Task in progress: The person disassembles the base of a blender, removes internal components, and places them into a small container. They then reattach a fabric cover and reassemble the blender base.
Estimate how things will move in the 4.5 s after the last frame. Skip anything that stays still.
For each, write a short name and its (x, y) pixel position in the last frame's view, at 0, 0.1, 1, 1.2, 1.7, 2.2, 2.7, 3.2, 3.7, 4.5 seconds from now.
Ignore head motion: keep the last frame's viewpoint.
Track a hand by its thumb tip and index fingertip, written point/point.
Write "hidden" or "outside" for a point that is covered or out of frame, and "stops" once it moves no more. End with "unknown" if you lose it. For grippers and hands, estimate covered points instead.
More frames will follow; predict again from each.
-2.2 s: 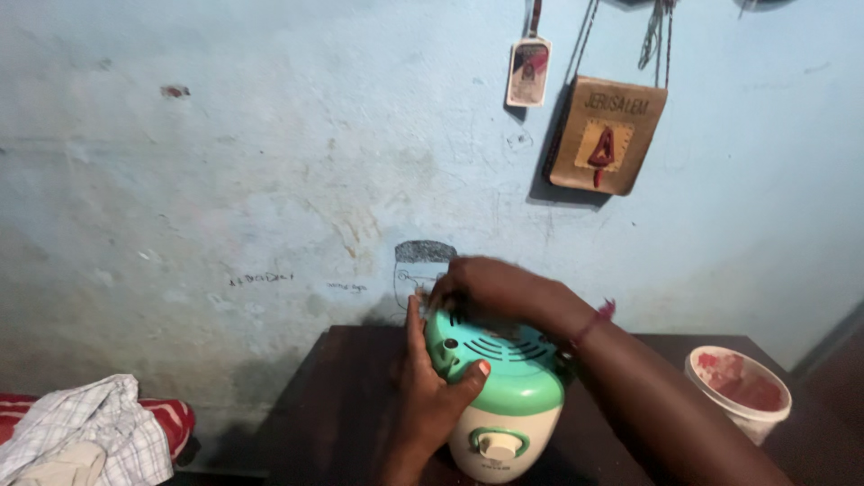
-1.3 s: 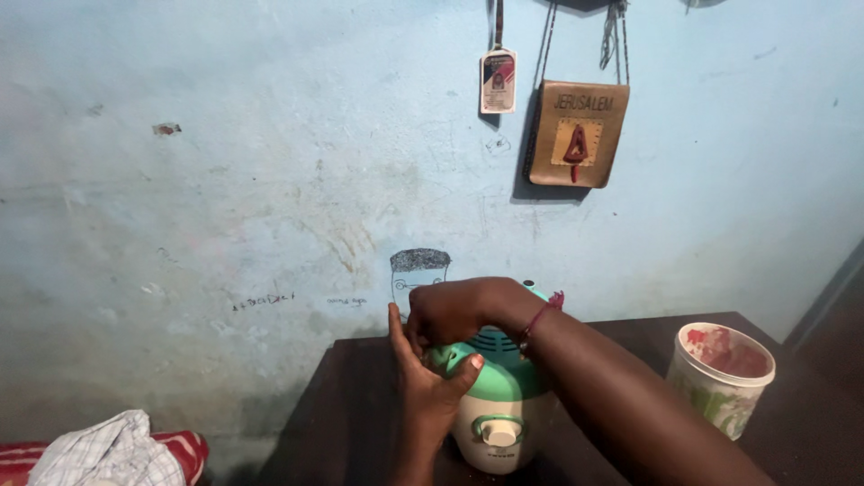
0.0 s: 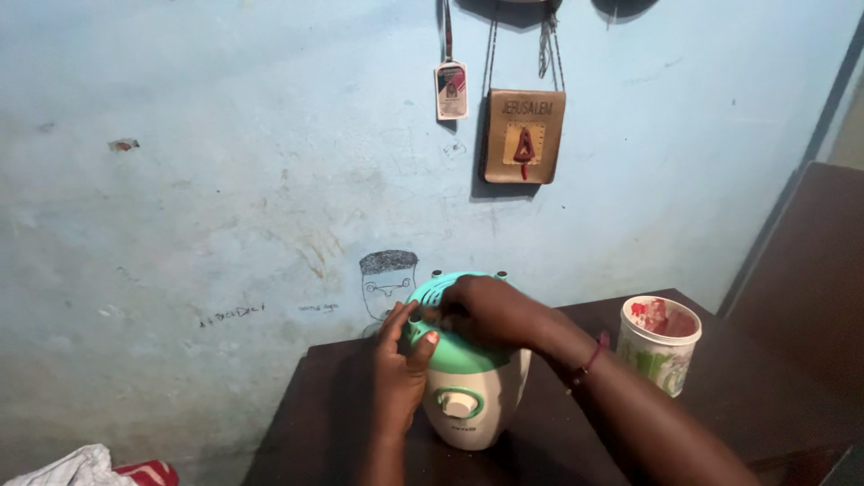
white and green blender base: (470, 364) (470, 364) (469, 354) (468, 355) (468, 330) stops
dark patterned cloth rag: (432, 321) (428, 327) (437, 316) (441, 330) (413, 329) (460, 341) (429, 341) (489, 333) (488, 356) (491, 353)
left hand: (435, 332)/(416, 303) (436, 332)/(415, 304) (421, 331)/(417, 302) (421, 336)/(426, 309) (417, 330)/(416, 312) (447, 354)/(452, 320) (413, 351)/(419, 327) (484, 356)/(476, 322) (475, 366)/(480, 340) (480, 350)/(479, 333)
right hand: (445, 322)/(448, 314) (446, 337)/(446, 328) (452, 353)/(445, 346) (452, 347)/(440, 324) (441, 355)/(427, 329) (474, 354)/(473, 328) (431, 376)/(429, 347) (503, 345)/(508, 322) (502, 368)/(504, 353) (506, 360)/(512, 343)

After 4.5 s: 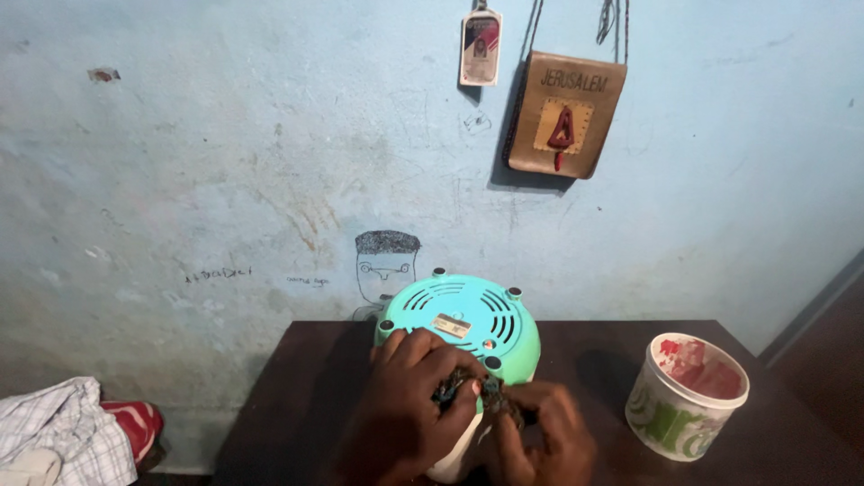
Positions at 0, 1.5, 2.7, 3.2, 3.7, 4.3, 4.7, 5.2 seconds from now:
white and green blender base: (456, 364) (456, 371) (464, 382) (462, 387) (463, 378) (447, 384) (449, 387) (456, 395)
dark patterned cloth rag: (483, 397) (463, 346) (447, 306) (416, 327) (501, 318) (532, 365) (527, 381) (531, 388)
left hand: (469, 394)/(470, 374) (464, 353)/(449, 333) (434, 358)/(416, 303) (440, 354)/(386, 288) (427, 353)/(391, 305) (496, 440)/(465, 367) (505, 452)/(495, 396) (515, 466)/(510, 410)
right hand: (501, 404)/(511, 386) (486, 342)/(491, 336) (454, 306)/(450, 298) (432, 321)/(423, 313) (506, 293)/(501, 296) (541, 346)/(537, 337) (536, 359)/(532, 351) (542, 365)/(537, 357)

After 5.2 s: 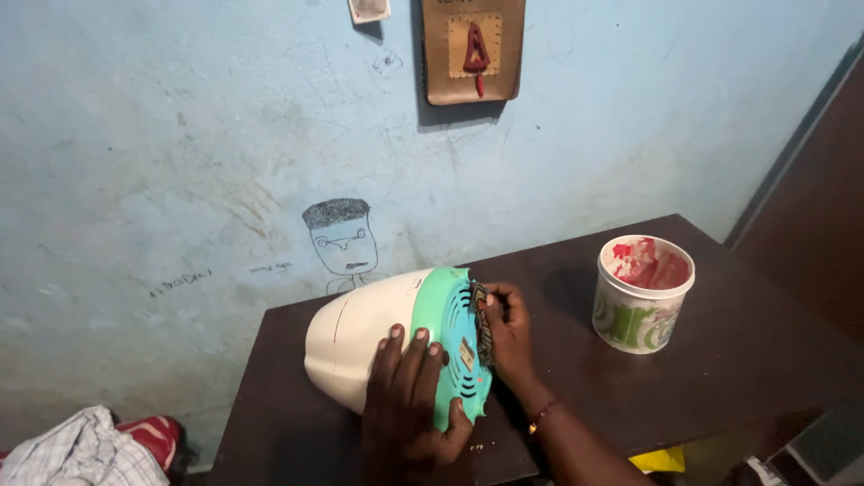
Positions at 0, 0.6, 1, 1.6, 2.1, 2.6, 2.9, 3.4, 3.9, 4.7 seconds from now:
white and green blender base: (400, 344) (403, 357) (400, 351) (409, 347) (397, 353) (395, 360) stops
dark patterned cloth rag: (482, 321) (474, 322) (462, 328) (458, 339) (457, 317) (449, 282) (471, 309) (465, 326) (453, 314) (476, 311)
left hand: (454, 397)/(433, 348) (436, 313)/(444, 291) (438, 276)/(439, 244) (454, 289)/(458, 264) (436, 296)/(450, 278) (432, 280)/(437, 268) (453, 297)/(467, 293) (447, 308)/(453, 304) (426, 311)/(433, 304) (446, 290)/(466, 286)
right hand: (488, 297)/(484, 291) (481, 298)/(482, 292) (467, 319)/(468, 313) (461, 323)/(461, 307) (458, 308)/(458, 289) (469, 312)/(472, 288) (477, 336)/(480, 329) (472, 346)/(475, 339) (477, 334)/(476, 328) (486, 334)/(483, 328)

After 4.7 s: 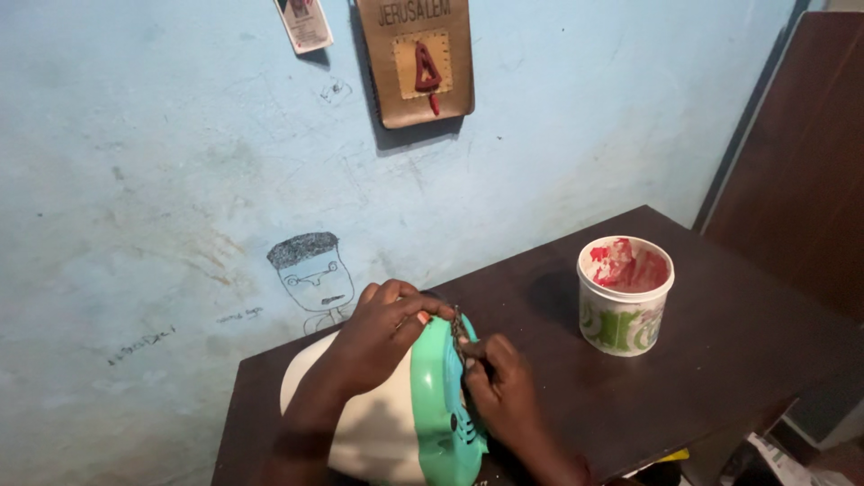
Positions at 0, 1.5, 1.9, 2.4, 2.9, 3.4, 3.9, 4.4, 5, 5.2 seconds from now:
white and green blender base: (386, 402) (385, 398) (387, 389) (384, 389) (378, 391) (372, 395) (373, 390) (364, 386) stops
dark patterned cloth rag: (460, 337) (459, 337) (455, 297) (444, 367) (448, 361) (437, 362) (436, 345) (429, 367) (476, 383) (462, 367)
left hand: (427, 320)/(447, 313) (433, 367)/(432, 326) (444, 364)/(443, 318) (437, 361)/(436, 321) (428, 342)/(437, 314) (424, 342)/(434, 317) (437, 353)/(437, 324) (428, 344)/(430, 298) (442, 366)/(432, 312) (424, 369)/(409, 294)
right hand: (474, 359)/(470, 353) (464, 364)/(467, 348) (450, 321)/(458, 306) (457, 376)/(472, 377) (464, 374)/(457, 364) (471, 380)/(442, 376) (467, 355)/(455, 347) (459, 377)/(446, 367) (481, 395)/(483, 384) (472, 386)/(469, 379)

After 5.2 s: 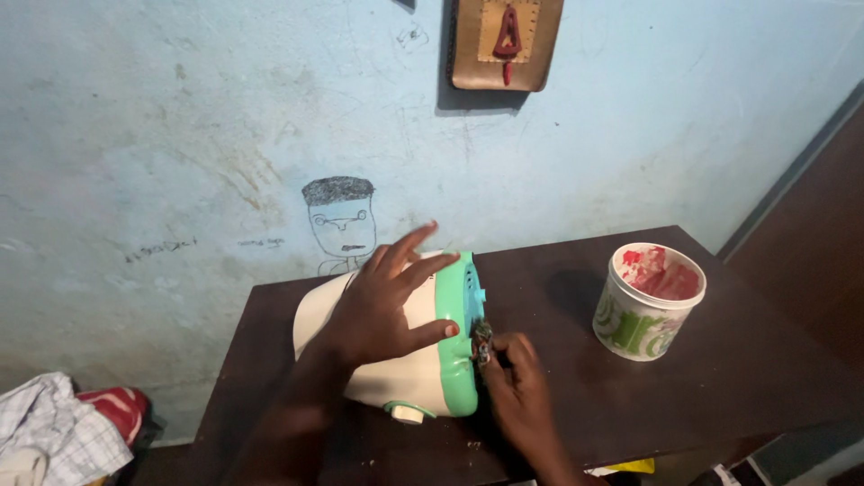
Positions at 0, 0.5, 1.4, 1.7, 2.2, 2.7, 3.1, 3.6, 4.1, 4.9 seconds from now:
white and green blender base: (391, 337) (382, 346) (381, 347) (390, 347) (376, 345) (364, 343) (372, 342) (376, 340) (376, 343) (369, 339)
dark patterned cloth rag: (482, 343) (473, 332) (467, 321) (450, 352) (456, 314) (432, 333) (440, 338) (442, 320) (459, 340) (428, 313)
left hand: (454, 335)/(450, 260) (440, 355)/(424, 273) (428, 375)/(388, 281) (369, 382)/(377, 288) (354, 364)/(388, 296) (372, 351)/(388, 295) (382, 353)/(401, 291) (406, 341)/(421, 297) (407, 341)/(429, 303) (396, 332)/(417, 286)
right hand: (488, 363)/(486, 355) (481, 336)/(474, 333) (461, 330)/(469, 322) (459, 354)/(465, 348) (456, 335)/(461, 323) (436, 335)/(429, 319) (443, 345)/(439, 310) (437, 337)/(433, 310) (459, 335)/(462, 323) (428, 340)/(419, 318)

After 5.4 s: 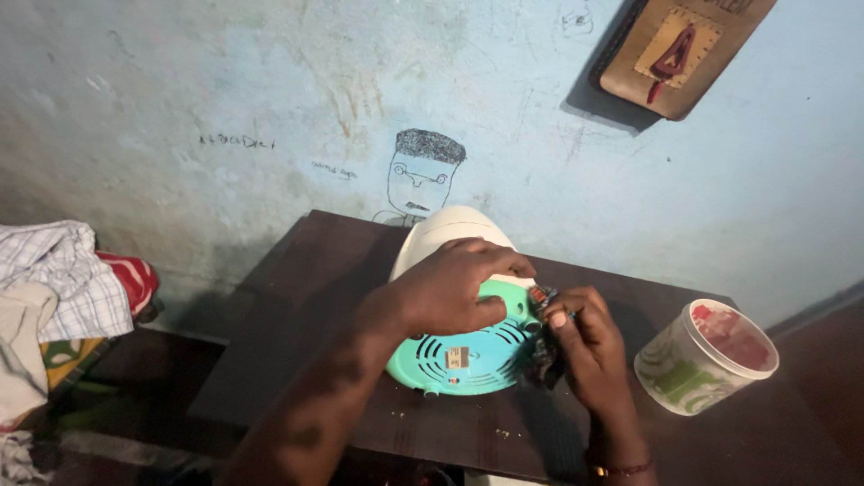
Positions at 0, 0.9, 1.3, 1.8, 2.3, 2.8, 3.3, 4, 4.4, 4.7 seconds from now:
white and green blender base: (459, 302) (470, 298) (464, 299) (458, 298) (455, 297) (457, 296) (451, 292) (453, 294) (467, 301) (480, 297)
dark patterned cloth rag: (543, 332) (542, 308) (524, 296) (519, 287) (519, 305) (519, 311) (513, 304) (512, 297) (525, 293) (520, 293)
left hand: (499, 311)/(529, 275) (490, 306)/(537, 271) (490, 307)/(516, 271) (476, 299)/(499, 271) (481, 305)/(515, 263) (486, 304)/(516, 270) (484, 309)/(516, 280) (502, 306)/(519, 273) (520, 288)/(512, 272) (519, 300)/(549, 262)
right hand: (553, 316)/(549, 316) (543, 333)/(543, 319) (528, 310)/(528, 281) (526, 298)/(530, 275) (531, 326)/(523, 287) (518, 331)/(520, 304) (522, 326)/(517, 296) (521, 304)/(526, 287) (535, 305)/(534, 292) (536, 307)/(539, 292)

